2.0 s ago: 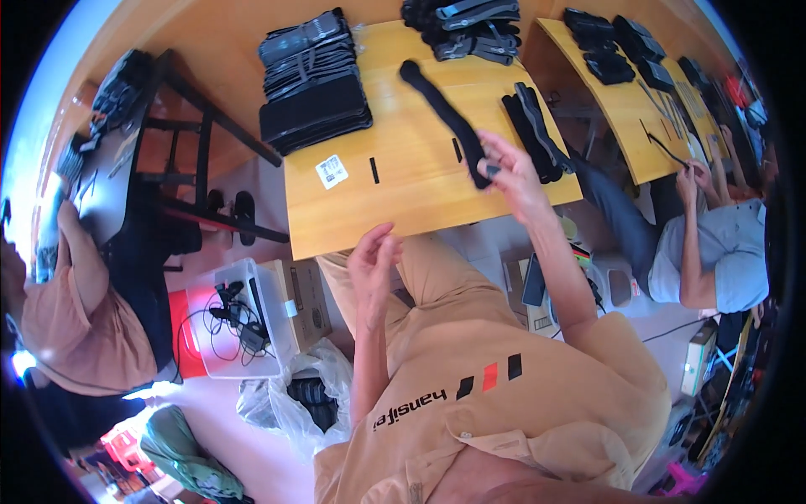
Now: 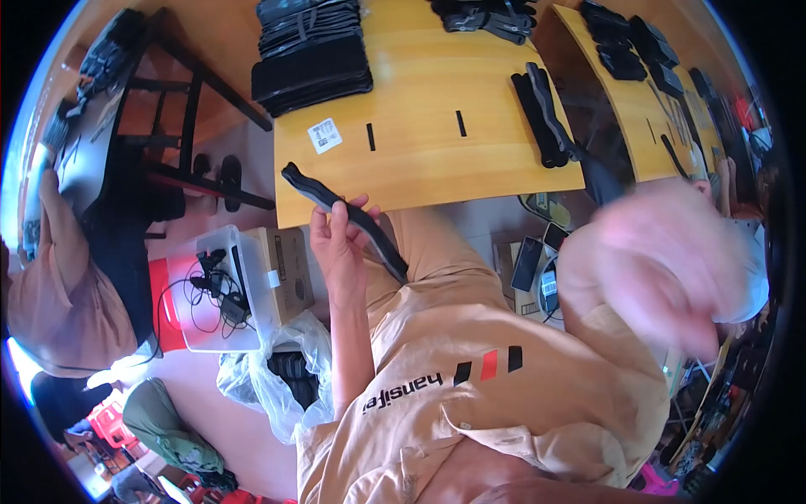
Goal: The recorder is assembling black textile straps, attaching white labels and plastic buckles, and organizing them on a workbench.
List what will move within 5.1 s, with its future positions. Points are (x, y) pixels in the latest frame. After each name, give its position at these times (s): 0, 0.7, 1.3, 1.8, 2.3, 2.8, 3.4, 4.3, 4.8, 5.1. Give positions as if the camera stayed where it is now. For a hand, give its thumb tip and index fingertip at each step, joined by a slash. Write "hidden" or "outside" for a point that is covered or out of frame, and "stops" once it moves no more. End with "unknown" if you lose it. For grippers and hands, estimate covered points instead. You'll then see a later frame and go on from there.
bundle of black straps: (349, 214) (352, 219) (340, 192) (344, 186) (346, 185) (351, 186) (364, 191) (380, 176) (373, 172) (381, 172)
left hand: (330, 208)/(336, 200) (312, 189)/(327, 188) (371, 204)/(384, 200) (378, 203)/(391, 199) (401, 210)/(396, 200) (401, 211)/(399, 202) (404, 213)/(401, 225) (394, 223)/(407, 232) stops
right hand: (680, 341)/(663, 342) (404, 234)/(395, 238) (422, 202)/(411, 205) (424, 222)/(412, 214) (427, 216)/(421, 210) (428, 220)/(423, 215) (429, 217)/(424, 211) (416, 224)/(408, 224) (424, 221)/(418, 217) (424, 225)/(419, 217)

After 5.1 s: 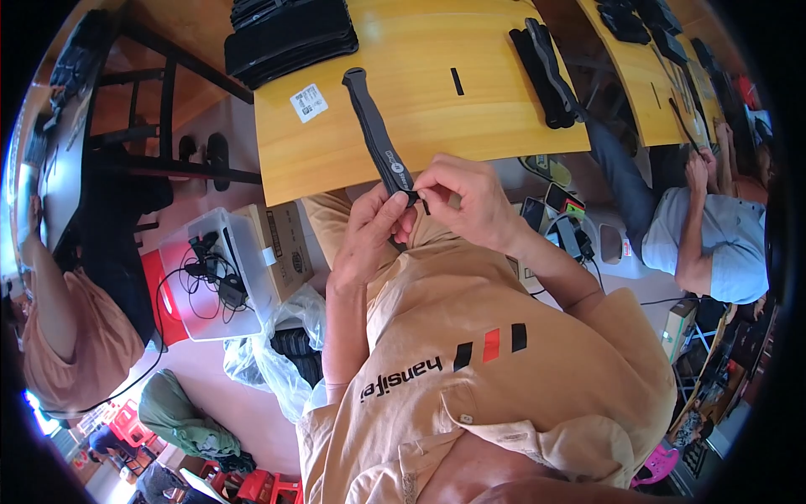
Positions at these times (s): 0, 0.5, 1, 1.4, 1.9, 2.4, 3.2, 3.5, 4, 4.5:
bundle of black straps: (378, 137) (399, 130) (400, 134) (406, 127) (404, 136) (407, 143) (419, 144) (422, 149) (415, 143) (421, 138)
left hand: (401, 190)/(414, 199) (408, 196)/(411, 206) (408, 196)/(413, 205) (403, 191)/(411, 202) (401, 195)/(415, 200) (410, 180)/(425, 201) (411, 186)/(422, 207) (409, 186)/(426, 211) (407, 174)/(433, 197) (415, 182)/(442, 199)
right hand: (428, 194)/(422, 186) (430, 196)/(425, 192) (426, 194)/(429, 192) (425, 199)/(429, 196) (426, 190)/(423, 184) (428, 180)/(424, 181) (433, 191)/(439, 196) (452, 158)/(458, 174) (436, 194)/(445, 195) (448, 163)/(452, 191)

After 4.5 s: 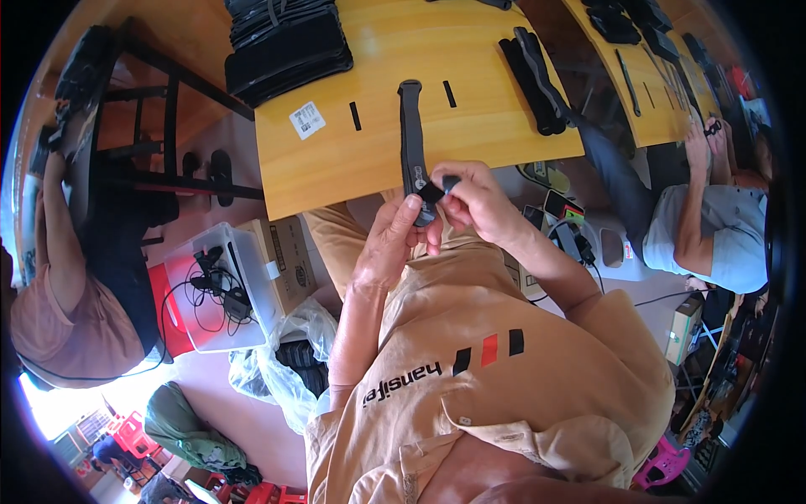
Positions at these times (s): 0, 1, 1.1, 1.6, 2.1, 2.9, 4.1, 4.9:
bundle of black straps: (413, 151) (420, 205) (410, 227) (306, 162) (308, 152) stops
black strap with white logo: (431, 193) (480, 95) (496, 18) (510, 46) (447, 154) (402, 108) (390, 99) (392, 96)
left hand: (409, 193)/(436, 209) (391, 255)/(396, 282) (371, 277)/(376, 304) (312, 194)/(342, 217) (435, 161)/(422, 135) (362, 112)/(361, 116) (349, 104)/(344, 109) (351, 101)/(343, 107)
right hand: (439, 174)/(445, 201) (504, 29)/(499, 43) outside/(538, 9) (531, 36)/(520, 38) (468, 151)/(453, 144) (463, 101)/(453, 93) (447, 85)/(446, 83) (452, 83)/(448, 83)

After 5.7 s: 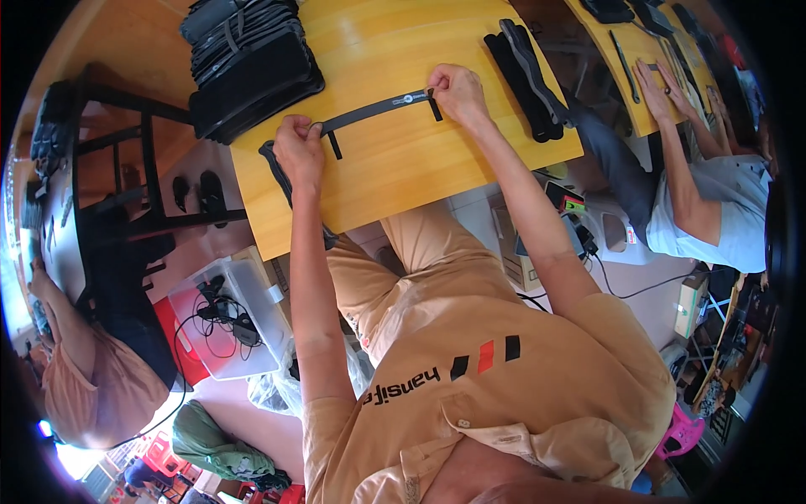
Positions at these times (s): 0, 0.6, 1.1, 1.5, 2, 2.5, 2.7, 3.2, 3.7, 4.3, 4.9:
bundle of black straps: (282, 184) (282, 184) (282, 184) (282, 184) (282, 184) (282, 184) (282, 184) (282, 184) (278, 186) (248, 226) (305, 288)
left hand: (317, 126)/(308, 123) (378, 140)/(339, 110) (389, 227)/(381, 204) (544, 489)/(569, 475) (547, 485)/(574, 474) (523, 492)/(549, 480) (511, 493)/(541, 480) (306, 244)/(302, 234) (287, 191)/(268, 195) (258, 223)/(262, 222) (302, 289)/(314, 272)
right hand: (437, 89)/(433, 88) (414, 132)/(418, 96) (455, 108)/(453, 97) (448, 105)/(444, 96) (440, 109)/(437, 105) (442, 109)/(439, 105) (441, 109)/(439, 106) (442, 114)/(440, 111) (442, 114)/(440, 111) (452, 108)/(447, 102) (447, 108)/(440, 100)

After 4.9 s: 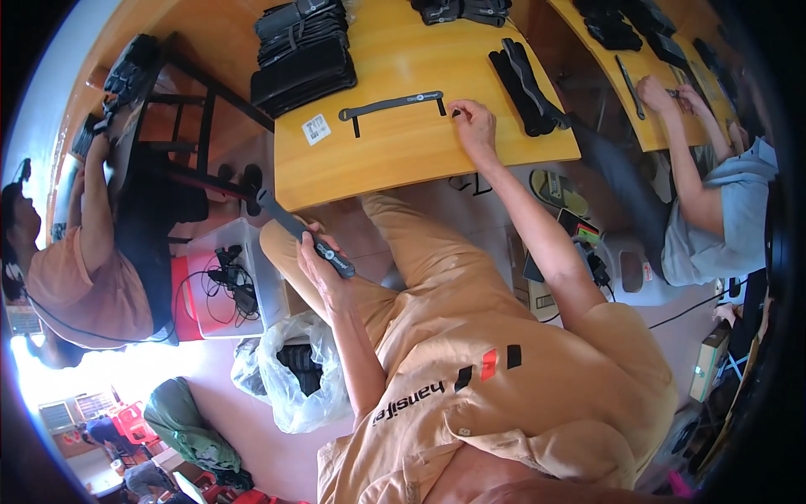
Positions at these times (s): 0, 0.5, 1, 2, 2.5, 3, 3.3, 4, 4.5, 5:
bundle of black straps: (305, 234) (323, 214) (357, 145) (341, 138) (345, 134) (340, 148) (345, 144) (349, 161) (353, 161) (373, 170)
left hand: (302, 236)/(318, 226) (312, 221)/(336, 203) (351, 149)/(365, 140) (382, 155)/(380, 150) (382, 160)/(378, 164) (375, 163)/(382, 165) (377, 163)/(380, 167) (375, 176)/(400, 199) (370, 179)/(397, 203) (382, 218)/(397, 252)
right hand: (458, 112)/(452, 105) (457, 114)/(451, 110) (442, 143)/(432, 129) (404, 174)/(402, 164) (401, 180)/(396, 171) (421, 166)/(407, 155) (399, 189)/(395, 177) (404, 189)/(389, 180) (390, 192)/(391, 186) (397, 216)/(401, 218)

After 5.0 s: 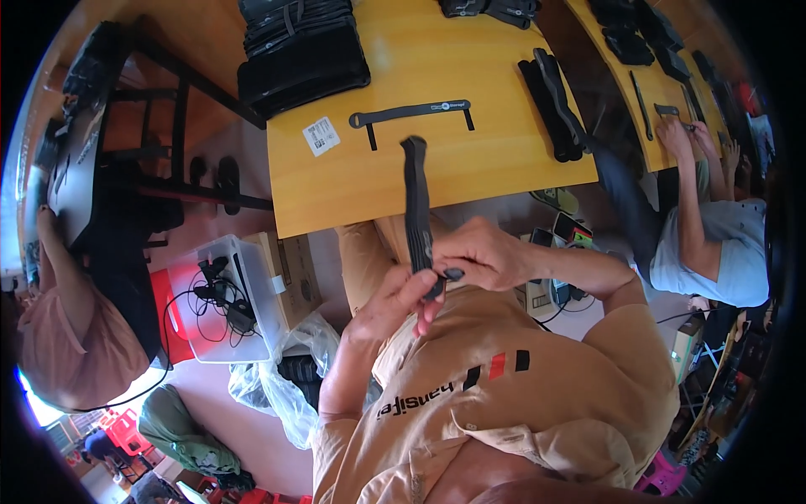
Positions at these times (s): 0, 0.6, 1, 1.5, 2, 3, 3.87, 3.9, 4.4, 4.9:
bundle of black straps: (417, 214) (361, 334) (295, 343) (319, 176) (309, 170) stops
black strap with white logo: hidden (480, 241) (499, 225) (487, 236) (453, 190) (411, 124) stops
left hand: (423, 265)/(436, 298) (326, 371)/(313, 395) (269, 378)/(271, 400) (324, 221)/(357, 243) (450, 192)/(450, 178) (360, 129)/(357, 134) stops
right hand: (443, 267)/(446, 267) (534, 203)/(535, 211) (547, 199)/(549, 202) (519, 211)/(514, 204) (466, 189)/(456, 171) (473, 117)/(472, 112) stops

